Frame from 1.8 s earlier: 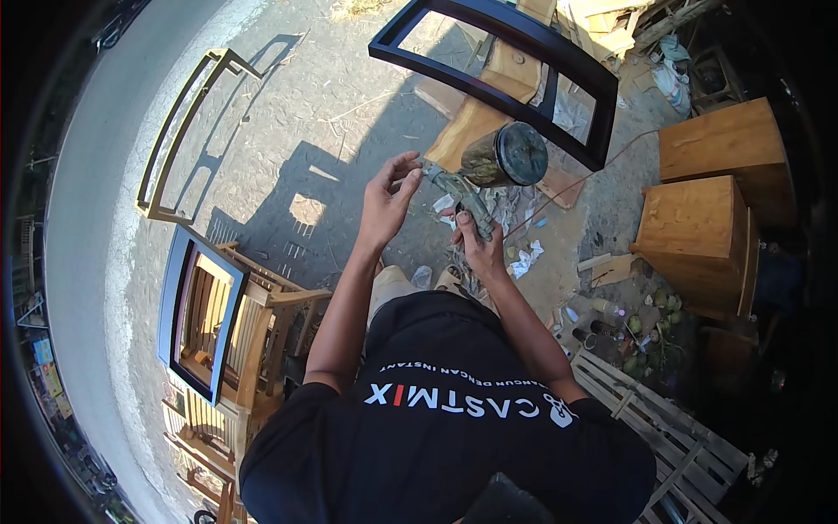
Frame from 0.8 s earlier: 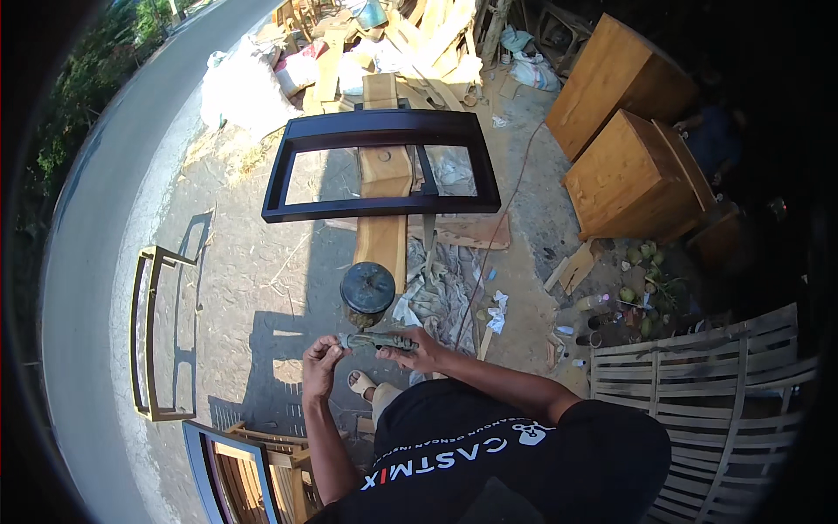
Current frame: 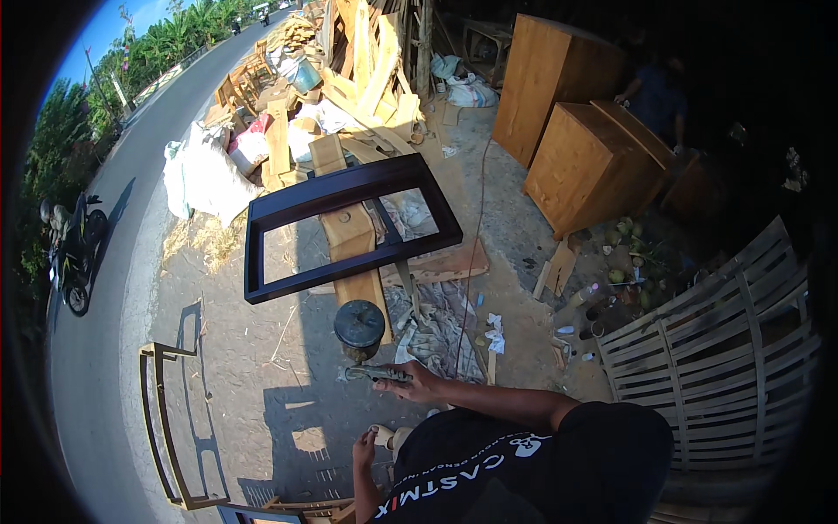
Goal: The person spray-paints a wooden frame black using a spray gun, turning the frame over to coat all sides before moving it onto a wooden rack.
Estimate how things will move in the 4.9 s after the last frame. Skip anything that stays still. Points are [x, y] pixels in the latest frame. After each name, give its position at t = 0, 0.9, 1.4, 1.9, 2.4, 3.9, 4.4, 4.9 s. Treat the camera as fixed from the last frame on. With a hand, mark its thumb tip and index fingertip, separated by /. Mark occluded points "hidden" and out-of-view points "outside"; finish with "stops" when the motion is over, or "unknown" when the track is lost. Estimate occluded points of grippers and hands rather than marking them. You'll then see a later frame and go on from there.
metal spray gun with paint cup: [361, 345] [373, 331] [380, 325] [384, 322] [389, 321] [395, 323] [375, 335] [358, 344]
left hand: [372, 432]/[372, 434] [382, 441]/[384, 448] [399, 440]/[397, 441] [390, 429]/[389, 434] [371, 397]/[400, 396] outside/[526, 504] [333, 400]/[343, 417] [393, 488]/[433, 462]
right hand: [378, 388]/[374, 381] [384, 374]/[383, 368] [388, 369]/[387, 363] [389, 367]/[388, 361] [393, 368]/[390, 358] [394, 370]/[391, 364] [380, 380]/[378, 373] [370, 387]/[368, 380]

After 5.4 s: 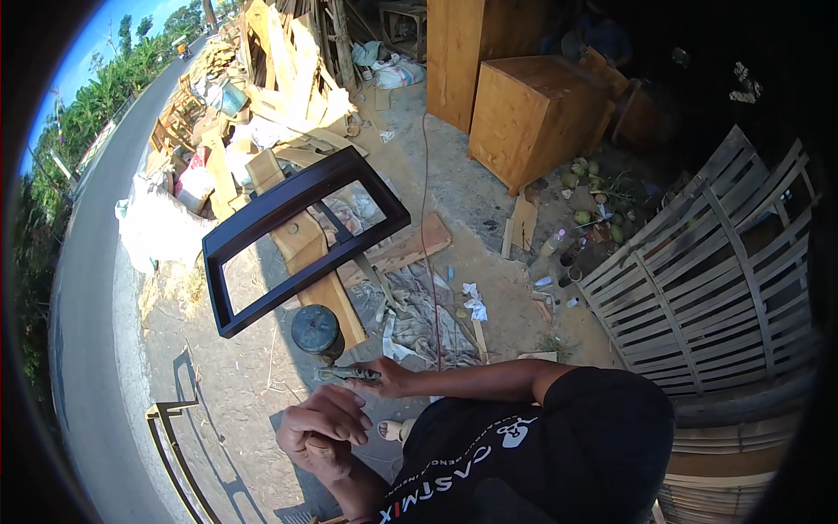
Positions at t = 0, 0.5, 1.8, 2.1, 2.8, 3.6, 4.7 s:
metal spray gun with paint cup: [326, 346] [330, 340] [333, 339] [344, 333] [339, 355] [347, 337] [326, 358]
left hand: [313, 449]/[334, 431] [265, 416]/[282, 419] [315, 396]/[320, 394] [343, 420]/[350, 409] [412, 490]/[415, 476] [396, 434]/[398, 433] [365, 425]/[367, 424]
right hand: [351, 385]/[347, 376] [351, 381]/[348, 377] [353, 379]/[351, 372] [361, 376]/[361, 373] [362, 392]/[357, 382] [370, 375]/[370, 370] [343, 400]/[338, 384]

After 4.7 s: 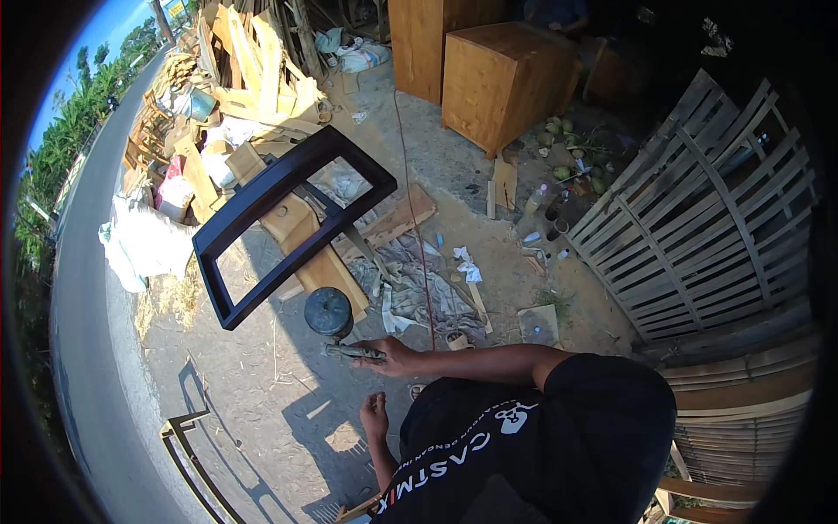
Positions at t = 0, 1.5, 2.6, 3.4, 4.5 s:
metal spray gun with paint cup: [334, 326] [326, 318] [346, 302] [335, 319] [314, 358]
left hand: [380, 394]/[381, 394] [433, 373]/[422, 358] [305, 347]/[320, 355] [266, 389]/[288, 393] [377, 393]/[376, 386]
right hand: [357, 366]/[350, 351] [349, 366]/[346, 362] [360, 345]/[358, 340] [353, 362]/[351, 354] [341, 395]/[340, 385]

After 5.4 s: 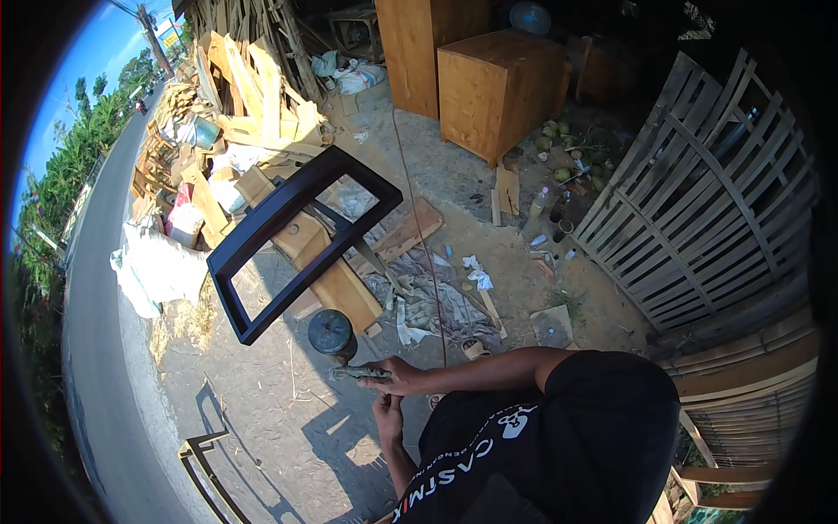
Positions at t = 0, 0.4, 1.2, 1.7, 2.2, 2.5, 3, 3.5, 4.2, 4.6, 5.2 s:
metal spray gun with paint cup: [340, 348] [341, 337] [344, 337] [359, 324] [369, 289] [386, 276] [370, 302] [359, 307] [352, 309] [348, 299] [349, 309]
left hand: [397, 389]/[400, 385] [394, 383]/[399, 378] [400, 385]/[402, 378] [363, 383]/[366, 384] [611, 271]/[603, 265] [586, 214]/[594, 213] [489, 245]/[491, 274] [432, 298]/[462, 308] [327, 344]/[336, 348] [337, 326]/[342, 335] [337, 356]/[351, 364]
right hand: [361, 384]/[360, 376] [360, 375]/[361, 369] [364, 378]/[365, 371] [376, 365]/[374, 360] [389, 329]/[383, 324] [403, 315]/[400, 313] [389, 336]/[388, 336] [379, 338]/[374, 334] [379, 340]/[372, 331] [374, 330]/[366, 323] [377, 339]/[367, 335]

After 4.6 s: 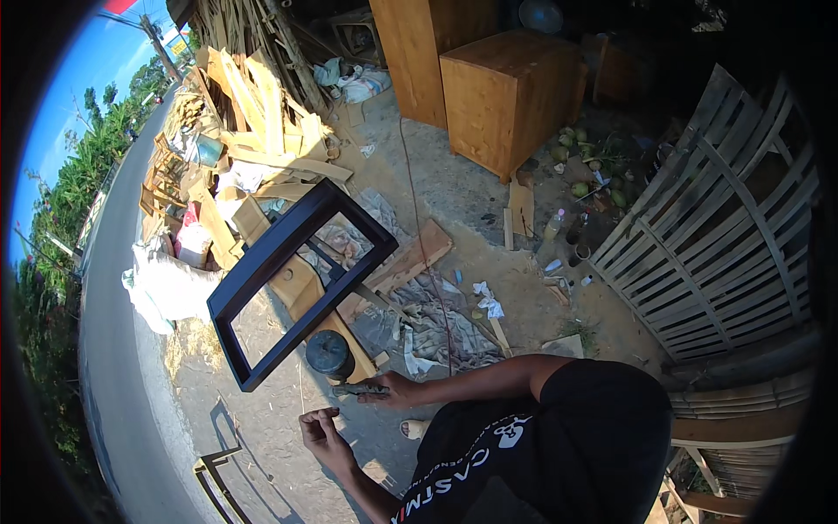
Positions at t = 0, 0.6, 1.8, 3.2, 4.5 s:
metal spray gun with paint cup: [337, 368] [339, 375] [343, 373] [384, 406] [338, 439]
left hand: [319, 412]/[325, 418] [326, 429]/[340, 434] [333, 417]/[340, 421] [488, 456]/[459, 463] [453, 466]/[445, 466]
right hand: [362, 402]/[356, 391] [368, 406]/[358, 400] [366, 407]/[357, 394] [395, 434]/[390, 429] [360, 461]/[360, 451]

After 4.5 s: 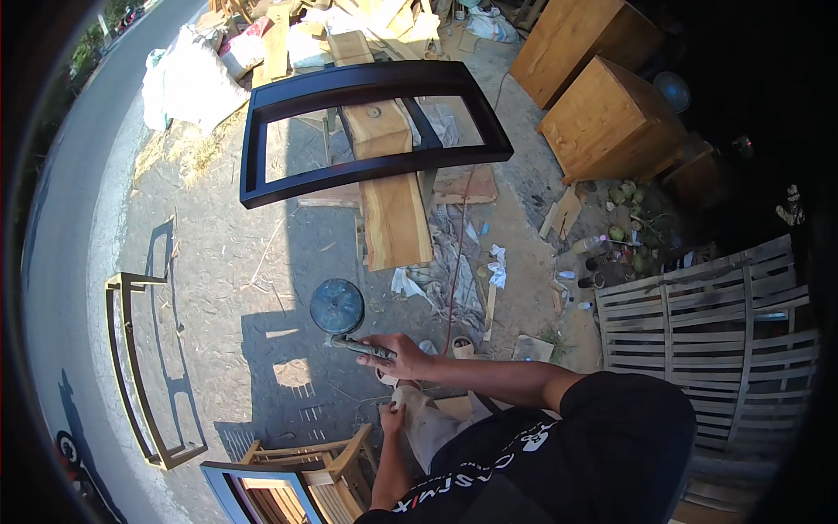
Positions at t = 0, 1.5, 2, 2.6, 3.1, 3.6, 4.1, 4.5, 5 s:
metal spray gun with paint cup: [343, 322] [321, 294] [325, 288] [313, 281] [302, 293] [301, 309] [313, 304] [320, 312] [329, 314]
left hand: [408, 406]/[393, 403] [392, 351]/[392, 339] [394, 347]/[398, 338] [377, 347]/[382, 336] [369, 355]/[376, 344] [287, 355]/[309, 335] [293, 328]/[300, 317] [300, 337]/[296, 330] [305, 337]/[300, 333]
right hand: [361, 362]/[361, 348] [352, 346]/[352, 337] [349, 340]/[352, 332] [324, 337]/[335, 332] [316, 346]/[322, 339] [324, 358]/[326, 343] [338, 352]/[335, 338] [344, 364]/[346, 351] [351, 365]/[355, 356]

